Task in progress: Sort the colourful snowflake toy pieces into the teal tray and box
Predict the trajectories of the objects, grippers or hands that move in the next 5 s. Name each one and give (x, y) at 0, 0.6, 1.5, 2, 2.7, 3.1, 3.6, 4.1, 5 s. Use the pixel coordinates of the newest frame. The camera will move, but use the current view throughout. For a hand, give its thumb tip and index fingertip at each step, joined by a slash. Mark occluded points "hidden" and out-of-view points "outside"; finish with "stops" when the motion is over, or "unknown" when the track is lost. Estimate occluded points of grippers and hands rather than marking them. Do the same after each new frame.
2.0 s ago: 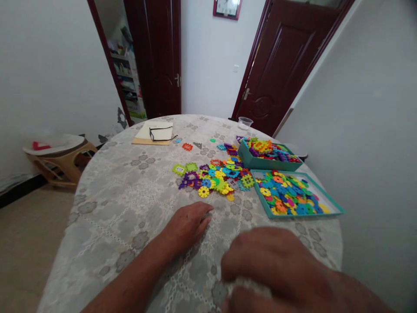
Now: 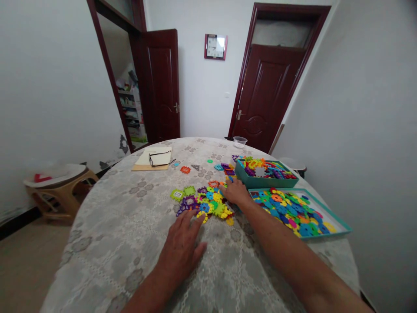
stack of multicoloured square pieces: hidden hidden hidden hidden (210, 225) (217, 236) (212, 239) (211, 240) (212, 245)
left hand: (199, 242)/(205, 217) (202, 243)/(202, 222) (212, 255)/(216, 237) (216, 253)/(212, 246) (202, 231)/(207, 220) (203, 238)/(205, 236) (204, 250)/(212, 240) (203, 245)/(208, 241) (204, 251)/(213, 239)

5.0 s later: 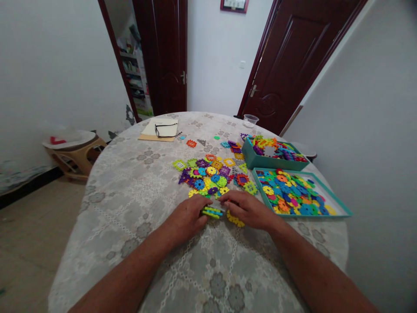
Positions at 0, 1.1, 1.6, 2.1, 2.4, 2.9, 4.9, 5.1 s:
stack of multicoloured square pieces: (212, 211) (211, 213) (212, 212) (213, 214) (213, 213) (211, 213) (288, 140) (289, 141)
right hand: (226, 204)/(218, 205) (242, 190)/(245, 194) (219, 203)/(219, 211) (227, 202)/(228, 202) (231, 193)/(233, 199) (219, 205)/(220, 211) (290, 143)/(288, 138) (269, 170)/(264, 165)

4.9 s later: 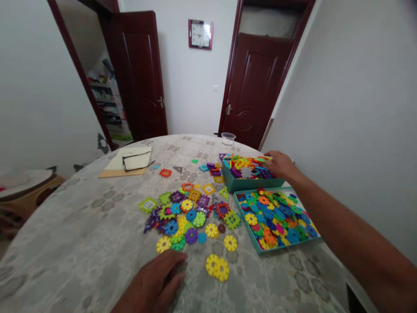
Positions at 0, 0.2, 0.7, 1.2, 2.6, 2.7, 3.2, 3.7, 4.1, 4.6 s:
stack of yellow snowflake pieces: (218, 267) (218, 267) (216, 264) (195, 257) (188, 266) (188, 268) (192, 267) stops
right hand: (266, 162)/(263, 156) (248, 201)/(242, 193) (221, 274)/(221, 250) (203, 255)/(194, 253) (191, 276)/(184, 266) (195, 272)/(187, 260) (213, 237)/(212, 238) (214, 246)/(218, 248) (213, 250)/(217, 254) (212, 256)/(205, 253)

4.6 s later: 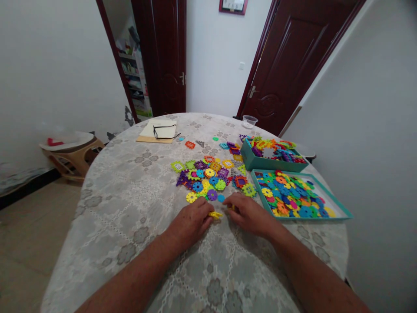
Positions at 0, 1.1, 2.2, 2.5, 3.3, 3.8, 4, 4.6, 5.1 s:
stack of yellow snowflake pieces: (214, 215) (215, 216) (216, 217) (216, 215) (272, 176) (267, 181) stops
left hand: (210, 218)/(213, 218) (211, 219)/(215, 216) (212, 220)/(215, 218) (211, 218)/(214, 213) (207, 208)/(210, 202) (198, 201)/(202, 193) (196, 202)/(199, 191) (200, 205)/(203, 191) (208, 218)/(215, 209)
right hand: (231, 210)/(225, 208) (235, 205)/(235, 206) (222, 214)/(217, 213) (220, 215)/(214, 214) (274, 175)/(271, 169) (228, 199)/(222, 195) (220, 202)/(220, 197) (223, 200)/(219, 198) (223, 198)/(221, 198)

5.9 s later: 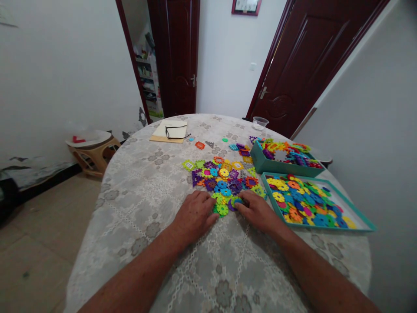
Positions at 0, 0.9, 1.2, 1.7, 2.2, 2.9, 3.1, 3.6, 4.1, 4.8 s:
bunch of green, blue and purple snowflake pieces: (236, 202) (229, 199) (228, 202) (228, 204) (229, 205) (252, 186) (278, 178) (276, 182) hidden hidden
lime green square piece: (258, 192) (258, 192) (258, 192) (258, 192) (258, 192) (258, 192) (258, 192) (258, 192) (257, 193) (246, 194)
left hand: (216, 217)/(217, 207) (218, 218)/(215, 210) (217, 210)/(214, 208) (214, 216)/(214, 207) (215, 210)/(213, 209) (211, 210)/(214, 204) (206, 213)/(211, 204) (203, 213)/(205, 207) stops
right hand: (237, 203)/(237, 205) (229, 201)/(229, 199) (228, 205)/(227, 203) (227, 207)/(227, 207) (227, 207)/(226, 207) (249, 189)/(252, 191) (273, 179)/(276, 184) (270, 180)/(266, 181) (270, 191)/(263, 183) (261, 196)/(257, 192)

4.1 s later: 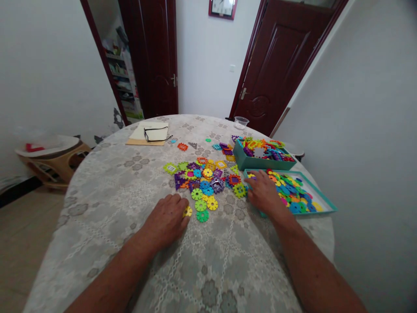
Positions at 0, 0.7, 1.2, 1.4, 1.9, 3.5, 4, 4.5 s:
yellow snowflake piece: (188, 211) (188, 212) (189, 212) (189, 212) (190, 212) (193, 209) (194, 209) (199, 214)
lime green square piece: (240, 190) (229, 193) (228, 199) (227, 200) (228, 211) (228, 211) (228, 211) hidden
left hand: (187, 215)/(187, 211) (186, 216)/(189, 209) (186, 217)/(192, 209) (186, 217)/(192, 210) (185, 217)/(193, 209) (191, 213)/(196, 210) (194, 214)/(197, 208) (199, 218)/(198, 219)
right hand: (251, 187)/(245, 180) (244, 193)/(240, 189) (240, 193)/(236, 190) (236, 199)/(233, 196) (231, 197)/(232, 195) (235, 198)/(234, 193) (221, 201)/(220, 202) (212, 205)/(213, 203)

